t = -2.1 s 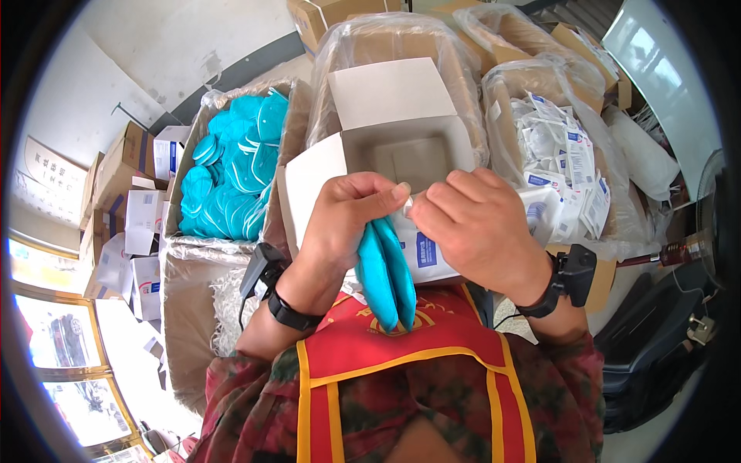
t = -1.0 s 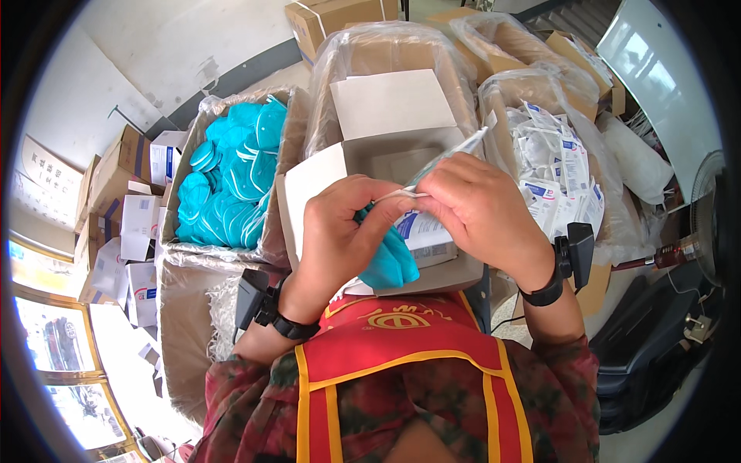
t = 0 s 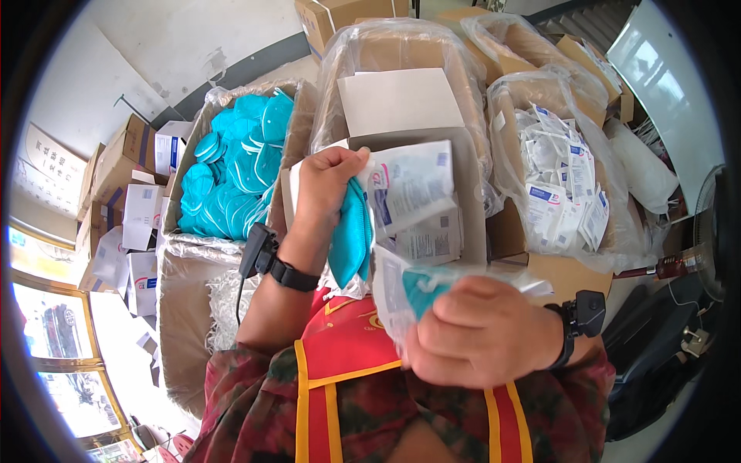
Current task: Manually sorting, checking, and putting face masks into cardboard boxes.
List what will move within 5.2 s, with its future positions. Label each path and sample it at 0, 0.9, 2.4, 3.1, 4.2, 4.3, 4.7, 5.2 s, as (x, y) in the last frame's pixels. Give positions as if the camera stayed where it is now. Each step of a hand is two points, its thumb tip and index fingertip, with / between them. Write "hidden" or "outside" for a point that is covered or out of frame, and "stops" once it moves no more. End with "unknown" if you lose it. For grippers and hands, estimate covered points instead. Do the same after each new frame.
stack of teal face masks: (351, 235) (352, 246) (349, 323) (346, 307) (390, 267) (384, 273) (352, 268) (348, 253)
printed plastic mask wrapper: (415, 220) (426, 219) (414, 241) (480, 258) (586, 211) stops
single teal face mask: (431, 289) (425, 215) (436, 226) (431, 252) (475, 197) (460, 211) (441, 185) (421, 197)
left hand: (367, 156)/(366, 166) (372, 156)/(376, 165) (397, 257)/(412, 210) (377, 261)/(398, 242) (431, 205)/(426, 194) (426, 210)/(423, 192) (391, 190)/(395, 185) (372, 165)/(382, 165)
right hand: (433, 339)/(432, 332) (419, 288)/(420, 282) (430, 282)/(436, 270) (511, 266)/(508, 260) (500, 211)/(514, 158) (481, 211)/(482, 174) (492, 190)/(492, 168) (440, 205)/(440, 184)

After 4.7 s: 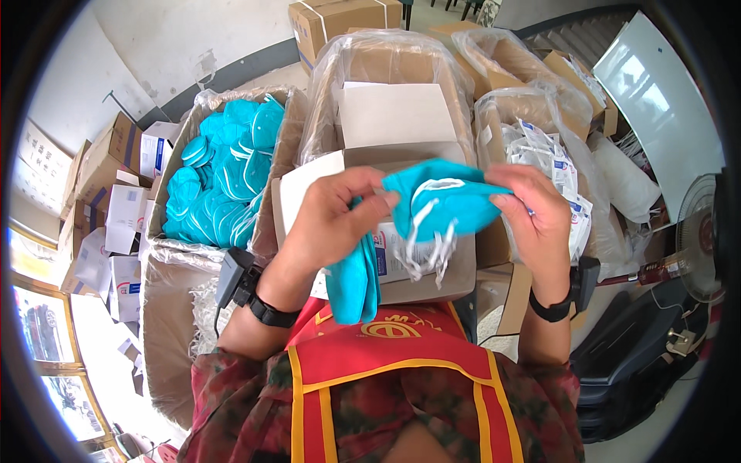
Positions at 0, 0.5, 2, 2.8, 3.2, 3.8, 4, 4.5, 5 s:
stack of teal face masks: (353, 278) (350, 263) (429, 190) (320, 95) (256, 110) (388, 304) (388, 305) (395, 317) (403, 322)
single teal face mask: (442, 199) (424, 211) (438, 195) hidden hidden hidden hidden hidden hidden
left hand: (394, 203)/(397, 198) (379, 178)/(387, 178) (416, 252)/(421, 167) (318, 122)/(332, 115) (231, 149)/(321, 117) (356, 283)/(372, 267) (346, 293)/(366, 273) (354, 300)/(372, 276) (361, 305)/(377, 283)
right hand: (490, 205)/(491, 184) (442, 218)/(444, 199) (471, 209)/(463, 128) (429, 223)/(415, 214) (405, 262)/(403, 265) (423, 253)/(423, 238) (411, 260)/(408, 243) (422, 282)/(420, 268) (422, 277)/(422, 267)

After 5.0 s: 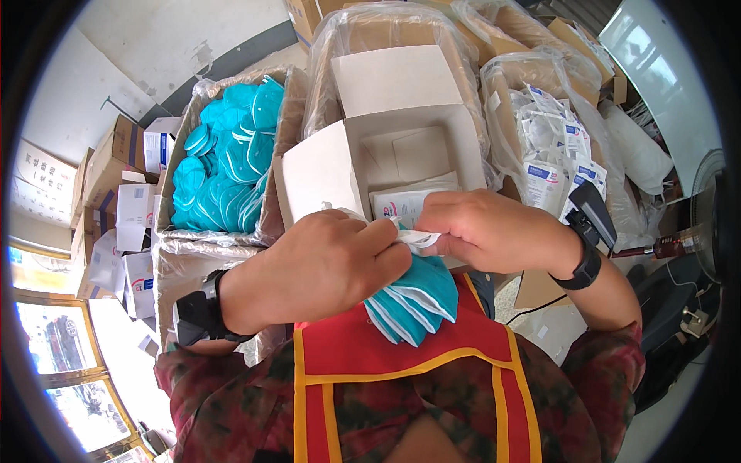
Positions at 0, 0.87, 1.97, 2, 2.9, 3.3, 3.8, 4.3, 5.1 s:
stack of teal face masks: (413, 296) (359, 298) (363, 273) (365, 276) (394, 291) (395, 294) (387, 283) (337, 271) (194, 185)
left hand: (368, 280)/(384, 255) (332, 283)/(343, 244) (327, 255)/(351, 235) (334, 259)/(361, 243) (362, 274)/(394, 267) (358, 273)/(390, 263) (350, 265)/(385, 242) (320, 270)/(311, 229) (209, 179)/(250, 147)
right hand: (432, 247)/(432, 236) (479, 307)/(501, 292) (507, 209)/(503, 227) (501, 193)/(496, 212) (408, 231)/(412, 234) (415, 226)/(418, 237) (423, 221)/(432, 236) (518, 311)/(527, 302) (460, 163)/(445, 189)

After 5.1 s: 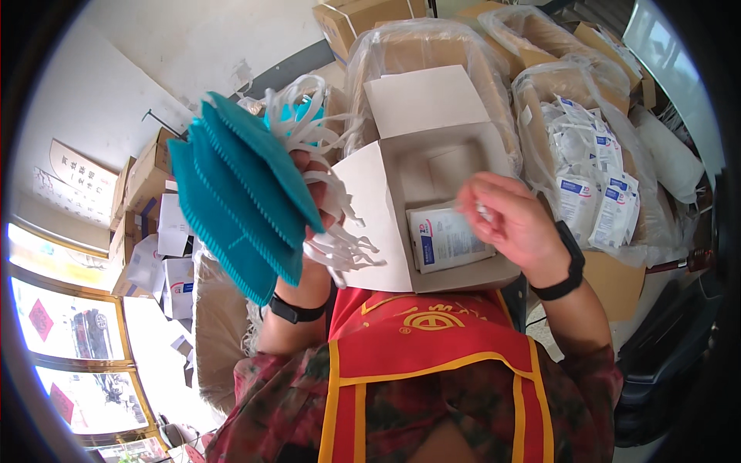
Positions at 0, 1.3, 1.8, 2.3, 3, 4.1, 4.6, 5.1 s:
stack of teal face masks: (243, 197) (416, 291) (303, 201) (315, 147) (314, 87) (377, 176) (360, 253) (314, 202)
left hand: (257, 193)/(293, 166) (378, 270)/(399, 239) (273, 211)/(276, 188) (286, 172)/(306, 123) (288, 99)/(328, 103) (314, 182)/(329, 137) (334, 246)/(324, 224) (292, 202)/(292, 180)
right hand: (485, 182)/(471, 206) (434, 261)/(407, 252) (527, 303)/(533, 306) (484, 192)/(480, 223) (425, 235)/(410, 266) (495, 247)/(491, 270) (542, 317)/(548, 325) (577, 313)/(577, 332)

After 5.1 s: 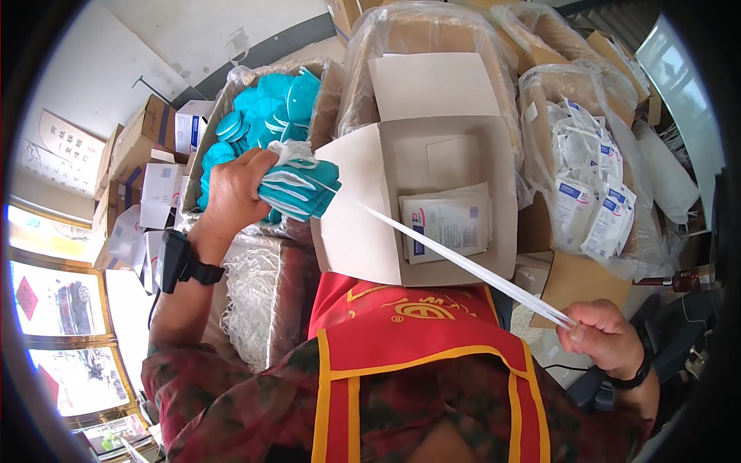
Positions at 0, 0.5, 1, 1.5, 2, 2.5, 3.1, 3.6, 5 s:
stack of teal face masks: (301, 188) (337, 208) (387, 260) (399, 296) (389, 273) (402, 90) (304, 61) (396, 261) (397, 208)
left hand: (276, 183)/(277, 159) (303, 204)/(307, 178) (352, 241)/(351, 217) (363, 270)/(370, 256) (368, 251)/(363, 216) (359, 103)/(382, 71) (280, 98)/(319, 77) (356, 248)/(365, 223) (374, 210)/(375, 188)
right hand: (573, 328)/(569, 345) (587, 292)/(581, 319) (537, 248)/(528, 272) (462, 233)/(442, 215) (470, 214)/(461, 219) (420, 199)/(396, 229) (444, 240)/(437, 262) (480, 290)/(478, 309) (602, 306)/(592, 303)

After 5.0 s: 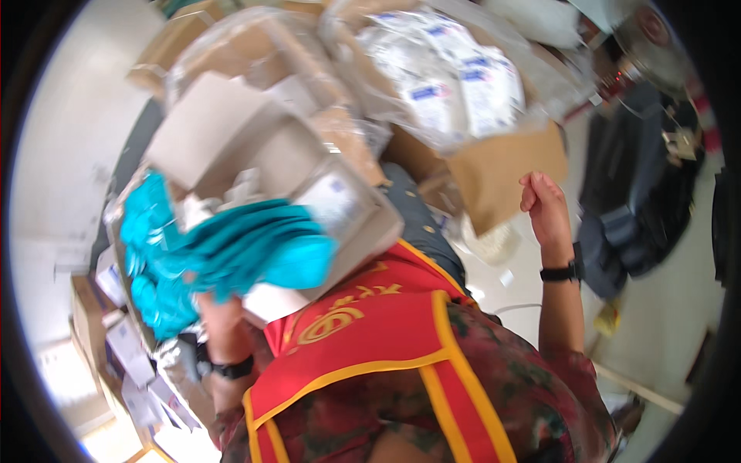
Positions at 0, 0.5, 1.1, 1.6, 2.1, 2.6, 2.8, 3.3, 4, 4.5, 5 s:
stack of teal face masks: (255, 247) (270, 265) (265, 198) (268, 195) (278, 286) (278, 338) (194, 312) (210, 222) (274, 358) (188, 240) (206, 216)
bunch of white elastic straps: hidden hidden hidden hidden (319, 283) (368, 394) (466, 255) (277, 261) (431, 400) (281, 202) (263, 218)
left hand: (236, 264)/(227, 244) (262, 252)/(230, 201) (269, 262)/(260, 221) (247, 254)/(234, 218) (271, 310)/(260, 283) (291, 383)/(280, 372) (214, 361)/(195, 353) (221, 269)/(200, 261) (260, 400)/(250, 399) (207, 283)/(182, 276) (219, 245)/(192, 248)
right hand: (533, 177)/(520, 181) (321, 242)/(271, 219) (263, 167)/(253, 138) (298, 162)/(276, 175) (312, 305)/(305, 294) (383, 423)/(371, 412) (452, 269)/(444, 275) (285, 278)/(273, 270) (437, 440)/(448, 407) (276, 211)/(269, 205) (243, 234)/(236, 210)

